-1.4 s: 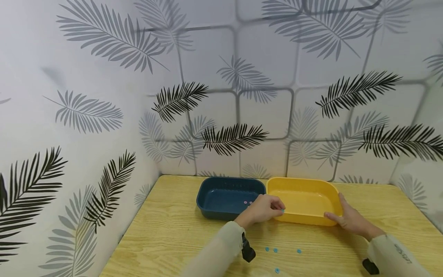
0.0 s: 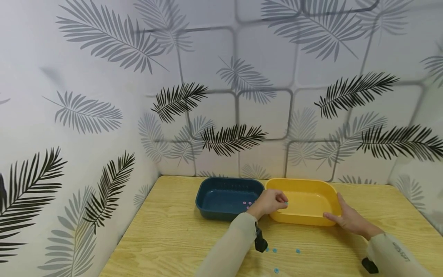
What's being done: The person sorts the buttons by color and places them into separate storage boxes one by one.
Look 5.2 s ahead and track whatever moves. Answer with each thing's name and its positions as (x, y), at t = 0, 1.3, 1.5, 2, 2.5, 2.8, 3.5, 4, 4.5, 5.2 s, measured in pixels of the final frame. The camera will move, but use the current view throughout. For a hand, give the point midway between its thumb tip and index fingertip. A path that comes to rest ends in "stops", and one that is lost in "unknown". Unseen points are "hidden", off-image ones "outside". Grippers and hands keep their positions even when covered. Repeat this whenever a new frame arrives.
small blue button: (287, 203) hidden hidden (282, 212) stops
left hand: (283, 199) (283, 196) (283, 194) (283, 196) (272, 228) (262, 237) (262, 242) stops

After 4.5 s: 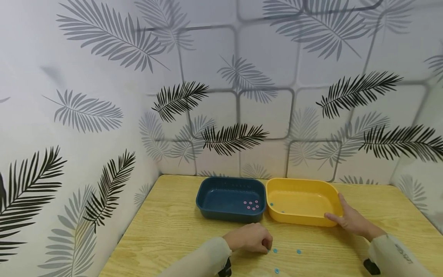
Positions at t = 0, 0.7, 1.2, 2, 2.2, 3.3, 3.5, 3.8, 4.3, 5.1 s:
small blue button: (268, 250) hidden hidden (278, 229) (278, 221) hidden hidden hidden hidden (275, 201)
left hand: (265, 243) (265, 242) (265, 236) (275, 223) (275, 216) (272, 191) (271, 190) (272, 190) stops

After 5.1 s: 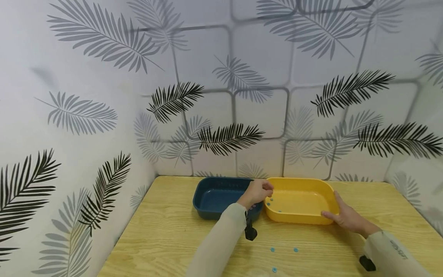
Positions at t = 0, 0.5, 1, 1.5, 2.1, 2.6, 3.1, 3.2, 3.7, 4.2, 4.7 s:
left hand: (271, 186) (279, 212) (272, 235) (272, 238) (271, 241) (271, 241) (270, 236) (271, 234) (274, 223) (279, 202) (283, 196)

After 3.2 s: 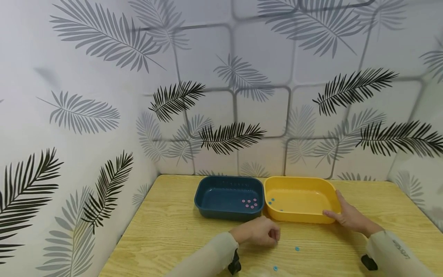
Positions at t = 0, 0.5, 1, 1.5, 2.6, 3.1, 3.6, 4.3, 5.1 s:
left hand: (272, 234) (276, 222) (280, 201) (284, 195) (282, 189) (282, 188) (282, 186) (286, 224) (277, 256)

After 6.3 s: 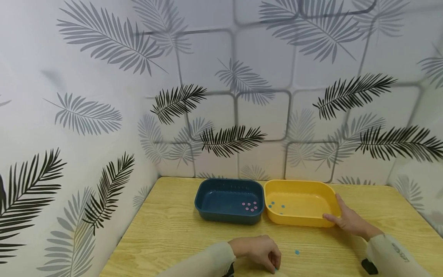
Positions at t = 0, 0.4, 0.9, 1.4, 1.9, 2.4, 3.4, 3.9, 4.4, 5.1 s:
small blue button: (276, 271) (276, 271) (283, 253) (289, 236) (296, 219) hidden hidden hidden hidden (295, 214)
left hand: (272, 259) (272, 259) (273, 251) (282, 234) (291, 213) (292, 204) (293, 199) (293, 198) (293, 195) (291, 193)

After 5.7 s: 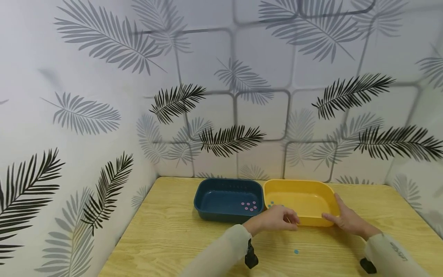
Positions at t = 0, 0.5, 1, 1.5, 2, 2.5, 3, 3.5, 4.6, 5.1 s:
left hand: (293, 220) (294, 242) (292, 243) (292, 244) (292, 244) (285, 242) (281, 235) (287, 224) (290, 198) (289, 197)

